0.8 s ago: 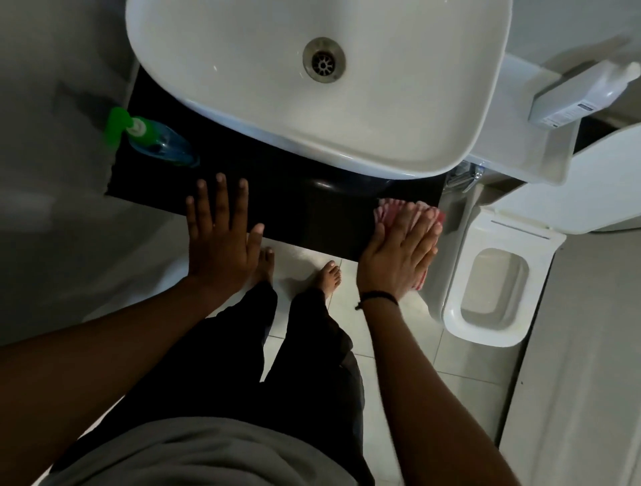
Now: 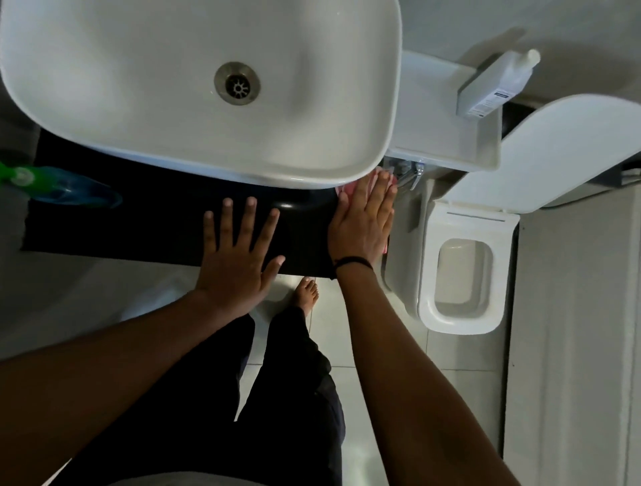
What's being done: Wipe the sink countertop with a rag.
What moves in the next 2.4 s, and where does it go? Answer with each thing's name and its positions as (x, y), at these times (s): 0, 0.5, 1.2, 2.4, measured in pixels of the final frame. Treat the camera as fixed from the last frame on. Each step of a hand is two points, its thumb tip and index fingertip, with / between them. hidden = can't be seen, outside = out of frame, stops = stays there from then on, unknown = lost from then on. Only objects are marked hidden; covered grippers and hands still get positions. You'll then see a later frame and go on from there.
pink and white striped rag: (365, 202) (358, 207) (341, 237) (405, 196)
left hand: (280, 257)/(270, 210) (229, 253)/(219, 211) (244, 259)/(226, 215) (380, 211)/(382, 174)
right hand: (349, 197)/(377, 176) (338, 211)/(362, 190) (312, 228)/(342, 213) (399, 199)/(414, 183)

